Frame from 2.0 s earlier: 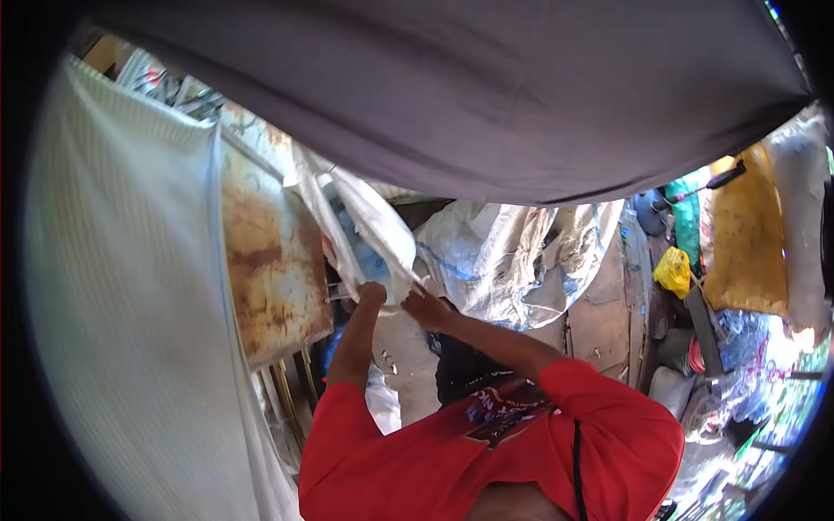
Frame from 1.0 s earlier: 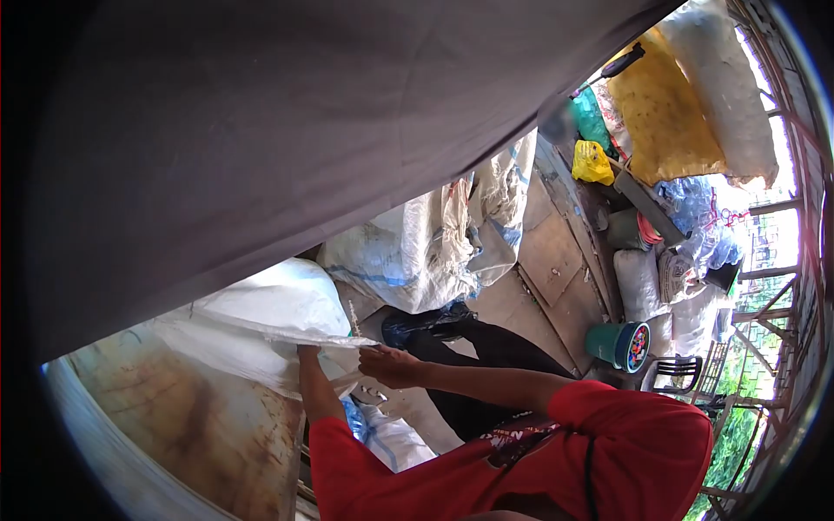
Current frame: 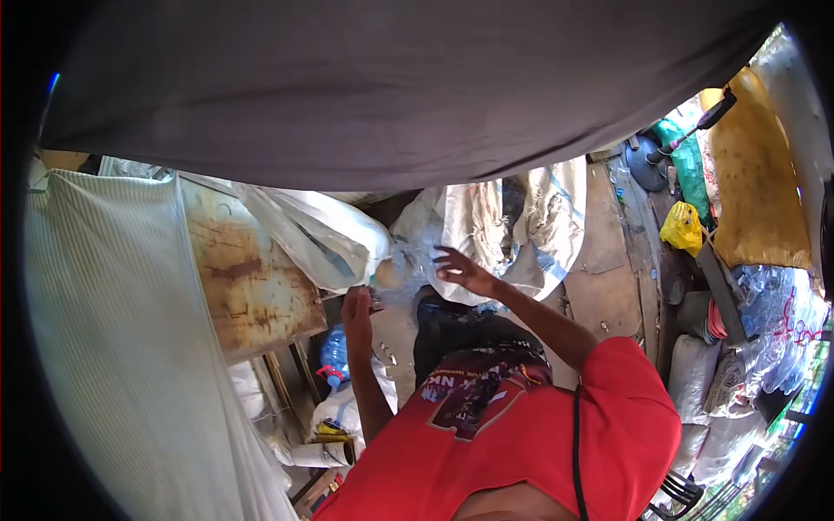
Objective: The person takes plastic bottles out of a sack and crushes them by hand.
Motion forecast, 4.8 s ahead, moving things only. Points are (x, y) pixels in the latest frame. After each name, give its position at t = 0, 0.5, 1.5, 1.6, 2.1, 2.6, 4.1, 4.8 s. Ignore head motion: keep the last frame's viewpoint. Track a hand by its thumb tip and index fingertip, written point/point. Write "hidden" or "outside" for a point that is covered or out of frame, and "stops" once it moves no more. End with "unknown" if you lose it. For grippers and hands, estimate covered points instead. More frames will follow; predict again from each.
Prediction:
clear plastic bottle with blue neck ring: (407, 270) (506, 289) (538, 279) (534, 283) (510, 280) (533, 271) (549, 271) (567, 260)
left hand: (363, 288)/(360, 281) (459, 243)/(479, 256) (463, 255)/(477, 238) (457, 258)/(469, 242) (475, 279)/(464, 282) (487, 282)/(495, 292) (538, 334)/(526, 297) (547, 329)/(527, 313)
right hand: (438, 279)/(435, 250) (556, 305)/(506, 274) (591, 288)/(562, 264) (589, 298)/(562, 272) (545, 279)/(555, 266) (574, 267)/(579, 265) (566, 338)/(570, 308) (567, 333)/(578, 301)

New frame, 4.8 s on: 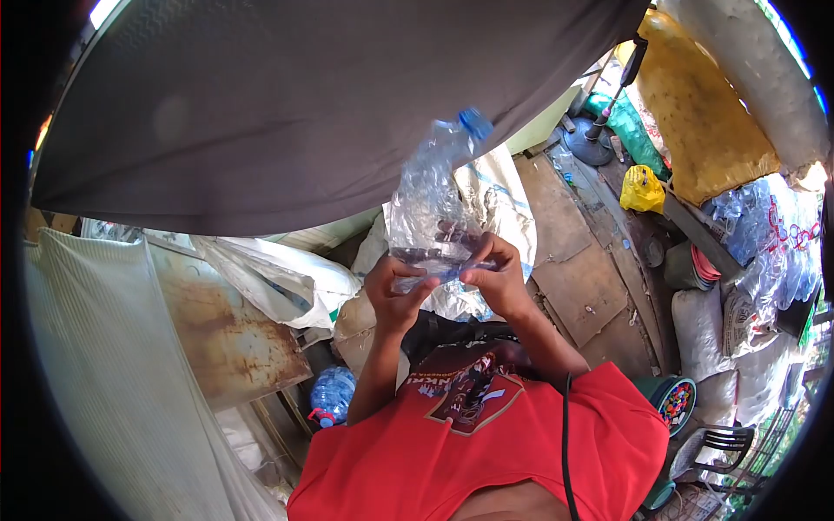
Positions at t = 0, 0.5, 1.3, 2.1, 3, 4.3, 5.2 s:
clear plastic bottle with blue neck ring: (433, 208) (447, 223) (458, 251) (451, 242) (445, 259) (430, 295) (437, 344)
left hand: (436, 282)/(415, 272) (434, 252)/(415, 229) (451, 300)/(430, 269) (443, 257)/(420, 224) (383, 237)/(435, 234) (439, 319)/(444, 287) (380, 336)/(426, 293)
right hand: (457, 280)/(462, 247) (457, 252)/(459, 226) (479, 259)/(463, 250) (467, 252)/(465, 249) (466, 260)/(464, 232) (439, 305)/(436, 257) (453, 361)/(421, 303)

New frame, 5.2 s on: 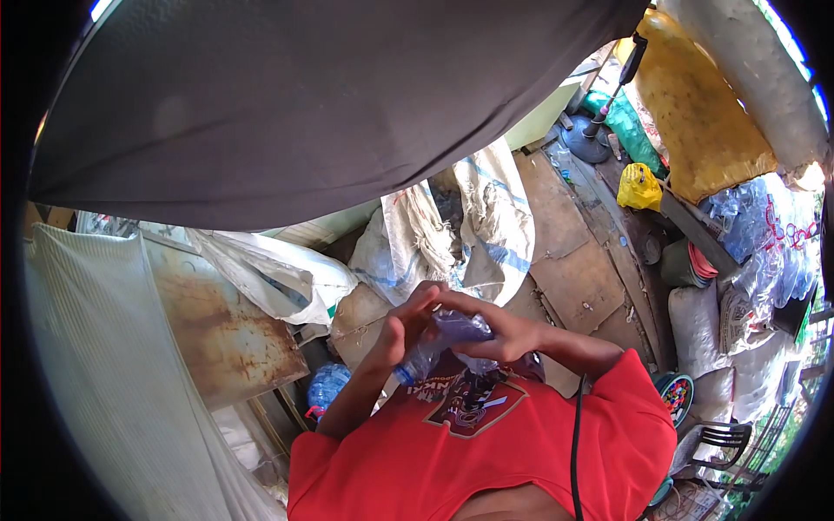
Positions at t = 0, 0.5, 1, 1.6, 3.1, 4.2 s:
plain white woven sack: (280, 274) (280, 274) (280, 274) (280, 274) (281, 272) (274, 298)
clear plastic bottle with blue neck ring: (446, 336) (459, 383) (479, 421) hidden hidden hidden
left hand: (388, 329)/(434, 284) (433, 400)/(460, 353) (397, 411)/(443, 383) (381, 270)/(396, 261) (275, 279)/(277, 276) (322, 292)/(322, 292)
right hand: (462, 354)/(429, 294) (459, 406)/(433, 360) (464, 409)/(421, 379) (486, 252)/(482, 262) (307, 328)/(312, 320) (266, 380)/(268, 377)

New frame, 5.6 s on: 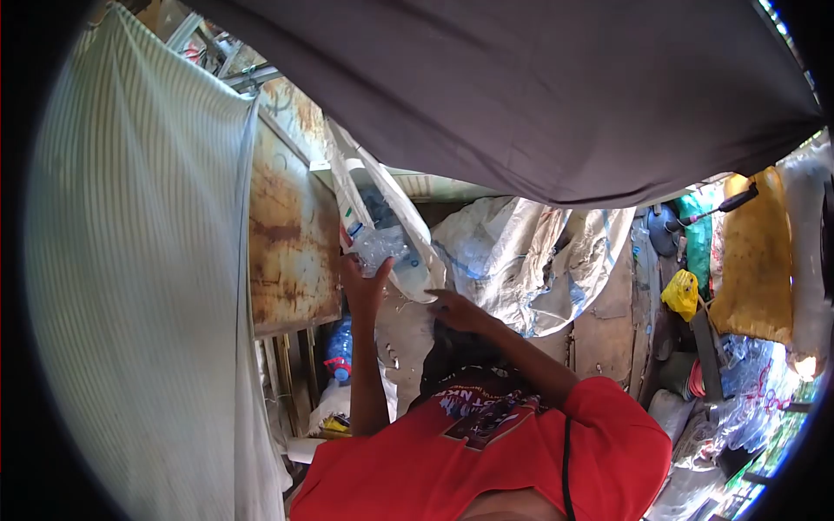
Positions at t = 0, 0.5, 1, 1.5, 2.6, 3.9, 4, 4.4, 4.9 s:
clear plastic bottle with blue neck ring: (379, 247) (470, 262) (597, 288) (644, 303) (688, 310) (661, 326) (661, 319) (662, 307) (655, 312)
left hand: (392, 262)/(365, 255) (466, 284)/(446, 248) (557, 270)/(563, 255) (631, 289)/(621, 267) (687, 345)/(679, 277) (668, 327)/(662, 286) (664, 331)/(665, 283) (657, 301)/(659, 270) (654, 309)/(662, 284)
right hand: (432, 310)/(429, 291) (491, 283)/(501, 233) (627, 310)/(622, 265) (664, 319)/(652, 299) (696, 320)/(694, 317) (688, 294)/(663, 282) (689, 292)/(665, 281) (679, 319)/(679, 282) (645, 346)/(664, 285)

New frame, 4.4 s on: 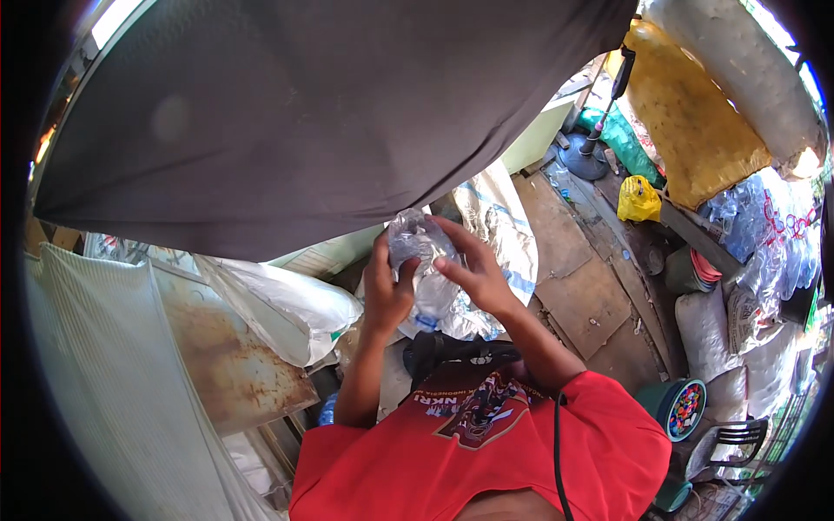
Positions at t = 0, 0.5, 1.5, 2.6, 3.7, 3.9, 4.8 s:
clear plastic bottle with blue neck ring: (422, 260) (429, 270) (423, 257) (445, 273) (438, 301) (440, 308) (422, 356)
left hand: (418, 258)/(399, 226) (431, 266)/(415, 235) (405, 278)/(405, 257) (401, 255)/(439, 255) (404, 258)/(449, 273) (400, 261)/(443, 276) (451, 312)/(458, 312)
right hand: (437, 263)/(432, 220) (432, 315)/(431, 233) (430, 290)/(445, 229) (438, 326)/(454, 255) (430, 354)/(439, 325) (431, 375)/(443, 324) (443, 389)/(395, 349)

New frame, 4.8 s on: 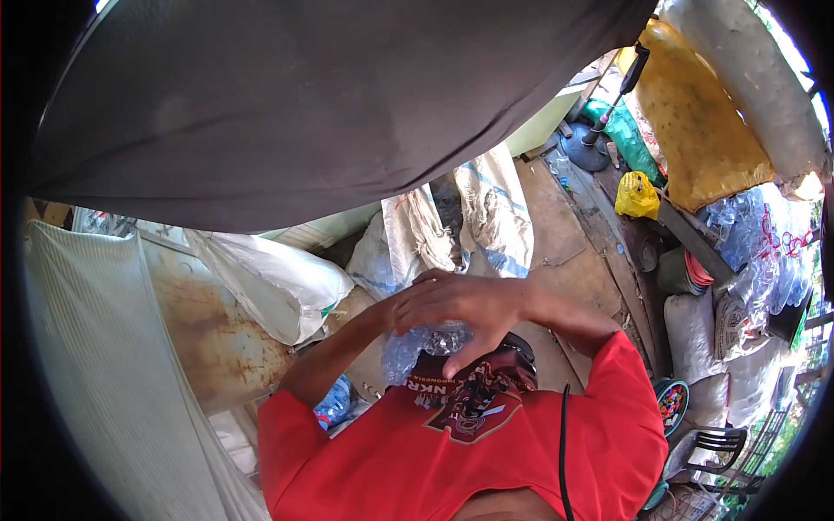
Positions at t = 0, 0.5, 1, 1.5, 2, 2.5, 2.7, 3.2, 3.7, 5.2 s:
clear plastic bottle with blue neck ring: (424, 344) (399, 368) (417, 333) (434, 305) (450, 279) (438, 273) (445, 284) (463, 276) (448, 283) (464, 275)
left hand: (455, 298)/(461, 297) (418, 265)/(430, 298) (364, 294)/(425, 287) (437, 339)/(436, 264) (449, 302)/(435, 244) (437, 278)/(399, 230) (444, 286)/(415, 240) (451, 295)/(449, 253) (442, 278)/(426, 235) (449, 274)/(438, 239)
right hand: (447, 381)/(397, 337) (396, 386)/(380, 362) (410, 361)/(399, 340) (429, 312)/(430, 286) (470, 252)/(449, 240) (458, 244)/(439, 231) (456, 245)/(439, 237) (471, 231)/(451, 241) (465, 249)/(442, 239) (473, 274)/(459, 248)

